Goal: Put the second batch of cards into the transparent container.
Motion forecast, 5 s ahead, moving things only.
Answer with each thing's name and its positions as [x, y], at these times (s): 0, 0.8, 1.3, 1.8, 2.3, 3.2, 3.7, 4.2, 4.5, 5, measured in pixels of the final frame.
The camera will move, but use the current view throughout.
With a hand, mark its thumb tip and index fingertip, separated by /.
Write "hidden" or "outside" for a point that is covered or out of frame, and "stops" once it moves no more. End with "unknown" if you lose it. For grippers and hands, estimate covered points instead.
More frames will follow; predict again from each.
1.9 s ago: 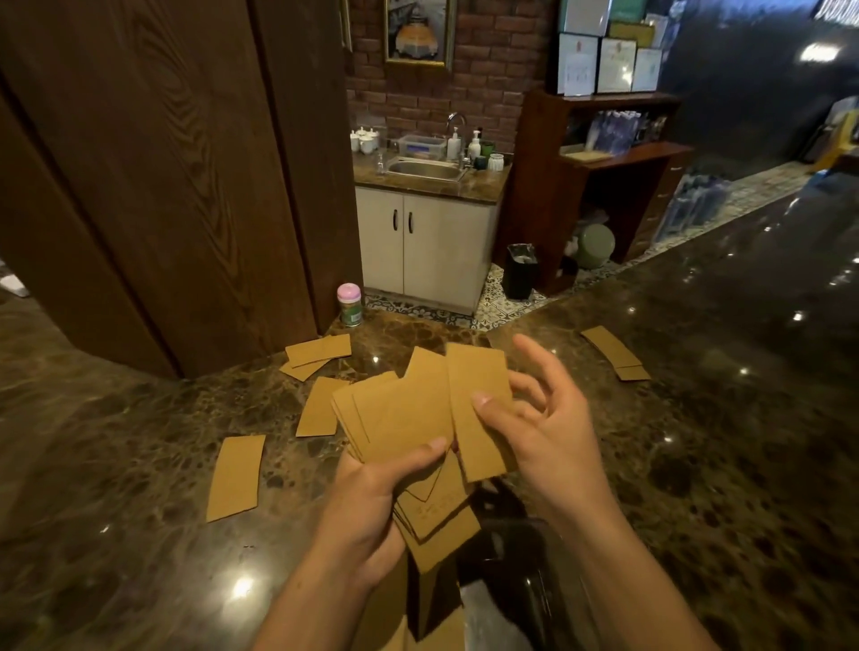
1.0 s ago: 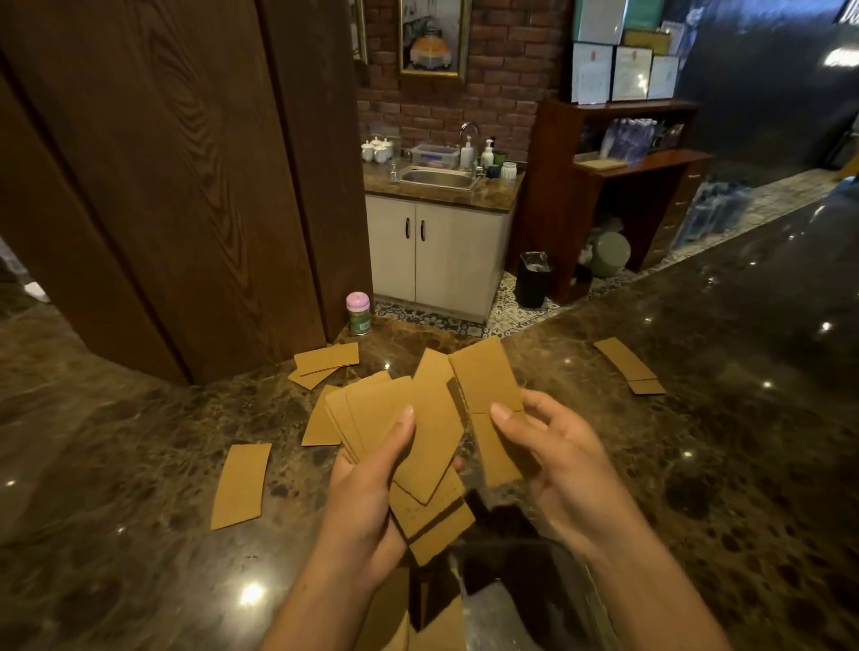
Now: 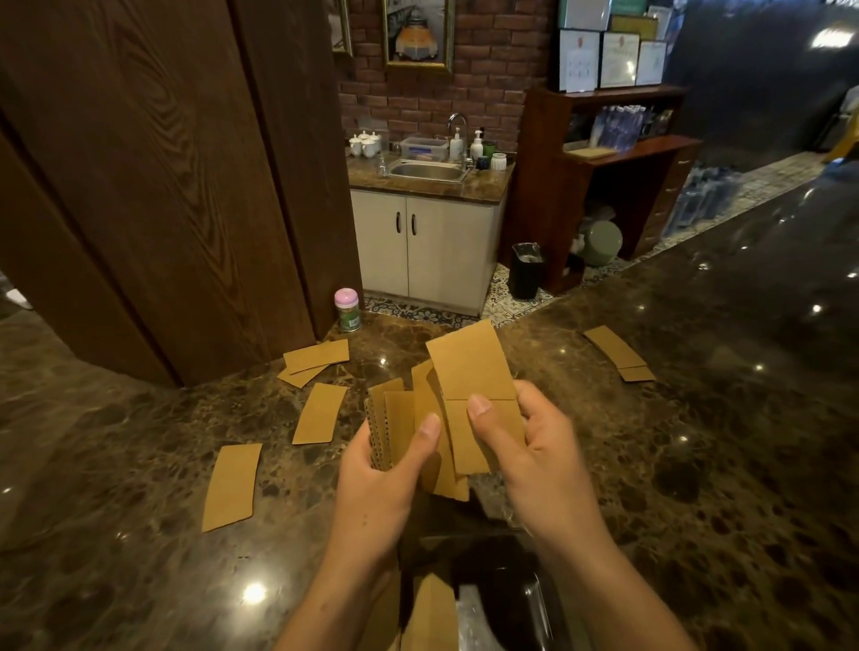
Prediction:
stack of brown cardboard cards: [450, 409] [444, 448] [406, 436] [420, 430] [428, 430] [444, 431] [415, 438] [423, 438] [415, 431] [426, 423]
left hand: [442, 414]/[428, 404] [436, 453]/[441, 443] [404, 435]/[388, 396] [409, 437]/[397, 397] [427, 449]/[396, 399] [440, 470]/[421, 427] [390, 423]/[362, 401] [419, 443]/[396, 407] [405, 423]/[371, 389] [429, 423]/[404, 384]
right hand: [480, 398]/[467, 389] [483, 397]/[473, 368] [473, 433]/[467, 407] [472, 425]/[473, 384] [482, 428]/[463, 395] [478, 398]/[472, 369] [485, 457]/[469, 410] [455, 422]/[440, 392] [466, 414]/[462, 389] [468, 395]/[465, 364]

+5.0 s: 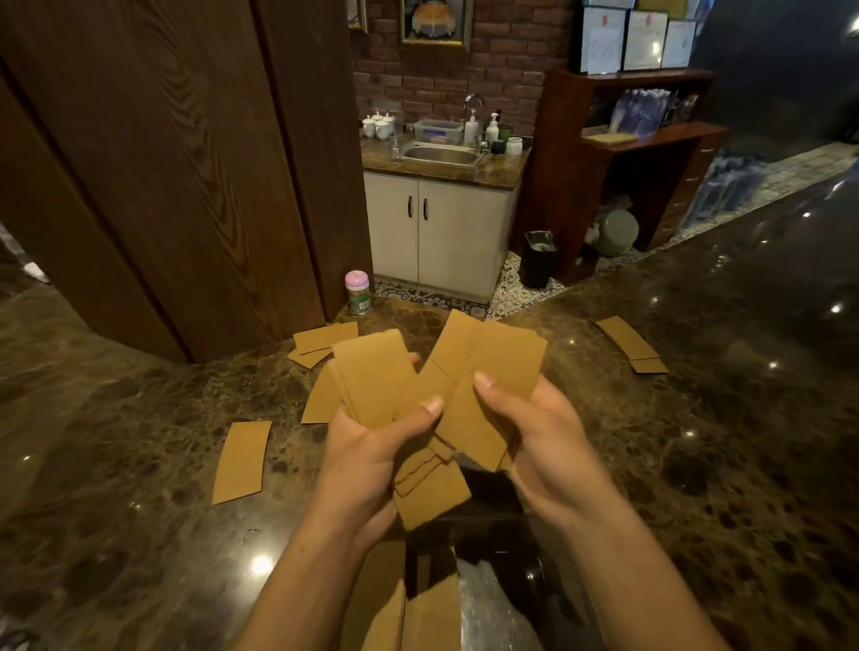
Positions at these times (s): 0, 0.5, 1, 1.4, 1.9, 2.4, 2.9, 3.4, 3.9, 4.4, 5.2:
stack of brown cardboard cards: [436, 405] [446, 414] [420, 434] [436, 417] [438, 410] [449, 415] [450, 412] [418, 455] [463, 411] [468, 427] [441, 429]
left hand: [440, 406]/[415, 366] [433, 418]/[413, 384] [423, 408]/[426, 398] [426, 420]/[389, 382] [411, 413]/[391, 382] [407, 406]/[423, 382] [421, 407]/[433, 406] [405, 413]/[403, 385] [432, 445]/[421, 396] [415, 413]/[407, 377] [359, 359]/[339, 325]
right hand: [479, 380]/[477, 349] [495, 394]/[473, 367] [500, 458]/[437, 433] [513, 427]/[497, 405] [484, 404]/[471, 379] [470, 395]/[462, 368] [462, 385]/[453, 360] [484, 502]/[424, 459] [479, 373]/[467, 343] [494, 418]/[479, 396] [450, 422]/[441, 396]

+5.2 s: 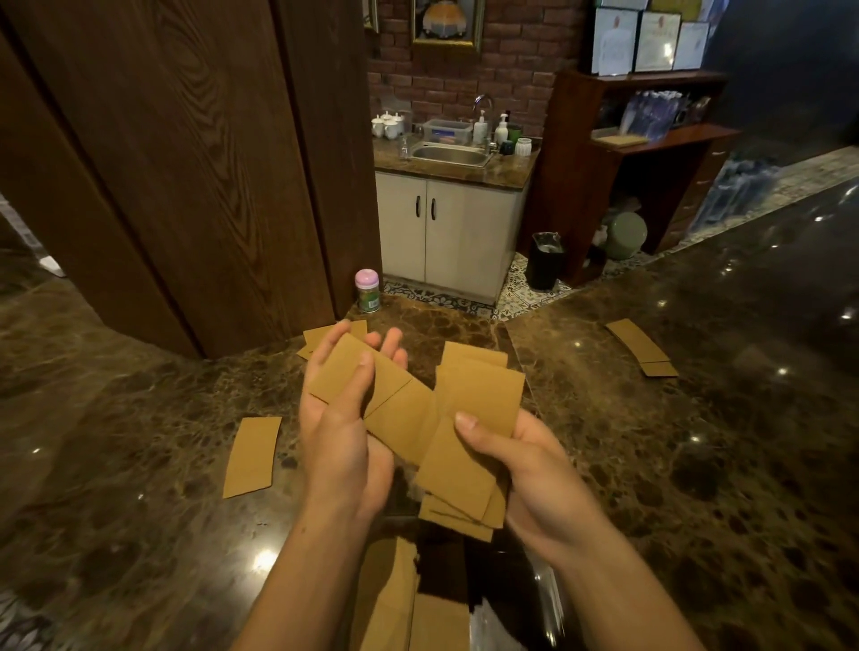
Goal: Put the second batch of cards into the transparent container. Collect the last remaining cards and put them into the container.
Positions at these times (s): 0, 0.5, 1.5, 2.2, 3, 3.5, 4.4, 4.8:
stack of brown cardboard cards: [454, 427] [506, 386] [489, 410] [468, 448] [460, 543] [465, 640] [441, 607] [439, 565]
left hand: [374, 356]/[354, 322] [465, 449]/[469, 410] [429, 369]/[404, 331] [471, 377]/[483, 340] [472, 484]/[472, 434] [460, 606]/[437, 516] outside/[378, 545] [336, 479]/[318, 487]
right hand: [464, 421]/[453, 395] [510, 356]/[497, 334] [492, 399]/[486, 372] [468, 424]/[464, 354] [456, 632]/[461, 504] outside/[460, 609] outside/[423, 585] [390, 503]/[421, 502]

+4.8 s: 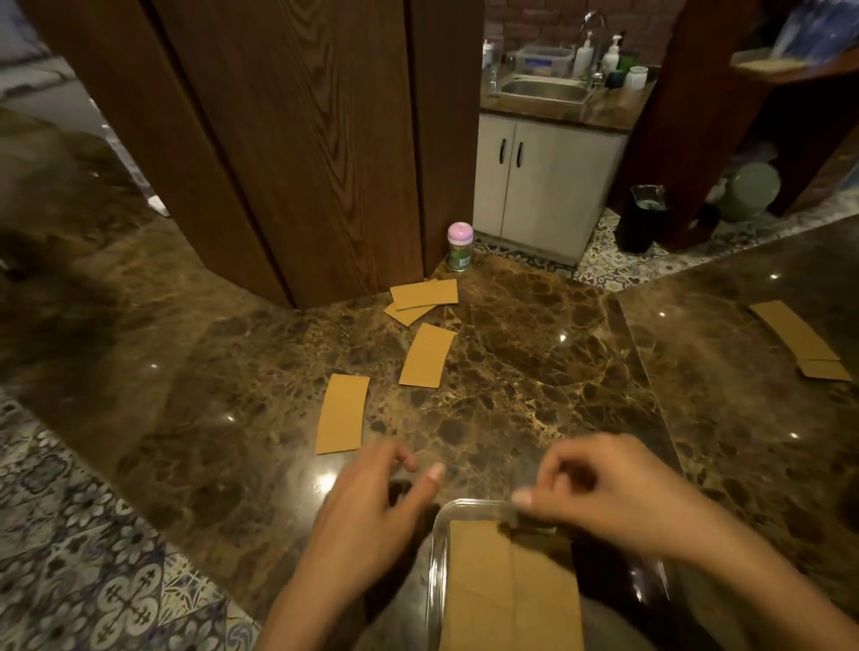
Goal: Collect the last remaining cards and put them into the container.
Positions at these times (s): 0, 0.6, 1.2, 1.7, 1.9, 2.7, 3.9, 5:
single brown cardboard card: [342, 412] [369, 358] [379, 322] hidden hidden hidden hidden hidden
single brown cardboard card: [427, 354] [420, 372] [492, 343] [500, 329] [509, 332] [643, 366] [701, 352] [698, 361]
pair of brown cardboard cards: [421, 298] [421, 298] [443, 296] [475, 282] [487, 278] hidden hidden hidden
left hand: [442, 466]/[419, 468] [383, 378]/[360, 349] [448, 312]/[416, 290] [497, 285]/[526, 303] [510, 284]/[556, 306] [640, 358]/[643, 334] [628, 371]/[603, 317] [584, 349]/[603, 330]
right hand: [512, 510]/[538, 506] [401, 375]/[423, 325] [482, 340]/[507, 326] [491, 326]/[488, 285] [503, 335]/[518, 266] [635, 440]/[659, 321] [673, 363]/[646, 325] [664, 359]/[647, 332]

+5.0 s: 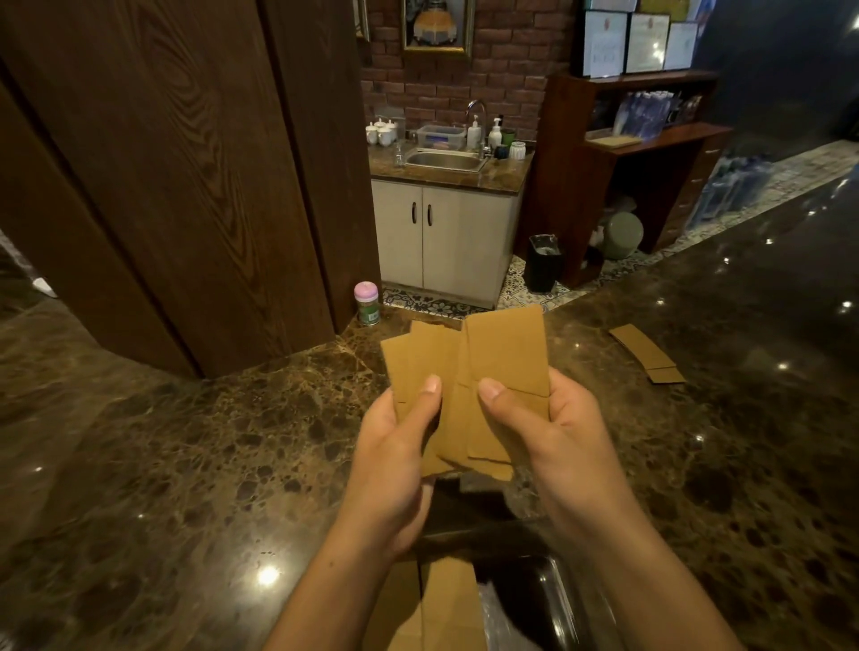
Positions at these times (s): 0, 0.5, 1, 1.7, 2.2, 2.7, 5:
single brown cardboard card: [507, 380] [553, 355] [543, 365] [461, 566] [476, 629] [533, 645] hidden
overlapping brown cardboard cards: [647, 353] [647, 353] [647, 353] [647, 353] [647, 353] [647, 353] [576, 348]
left hand: [438, 382]/[454, 365] [450, 404]/[423, 358] [440, 379]/[453, 349] [458, 498]/[452, 464] outside [485, 644]/[482, 575] unknown
right hand: [492, 382]/[479, 362] [534, 357]/[526, 331] [523, 369]/[510, 343] outside/[441, 545] outside/[477, 603] outside/[511, 614] [580, 364]/[589, 363]

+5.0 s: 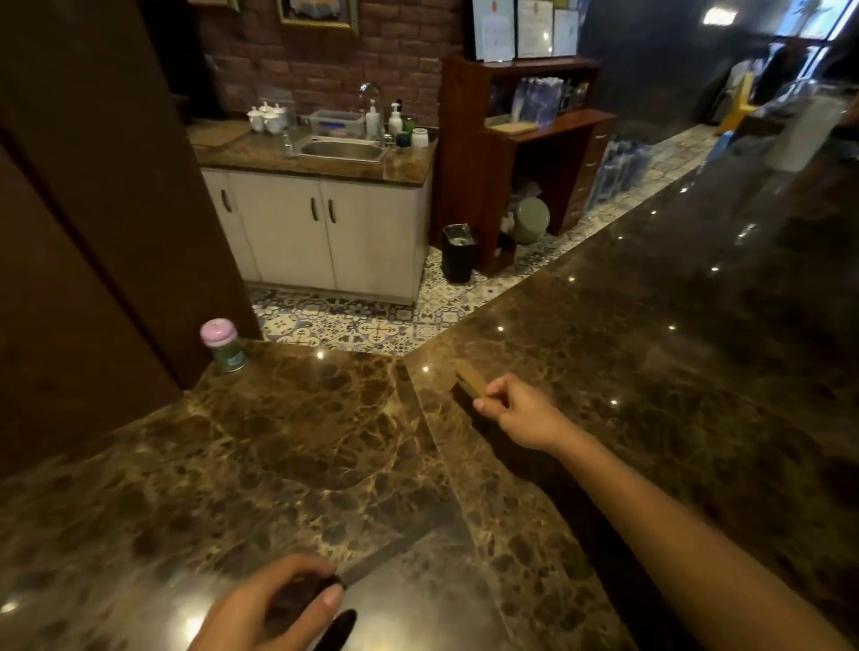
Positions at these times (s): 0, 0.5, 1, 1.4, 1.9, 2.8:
overlapping brown cardboard cards: [472, 380] outside outside outside outside outside
right hand: [477, 401]/[487, 396] outside/[236, 582] outside outside outside outside

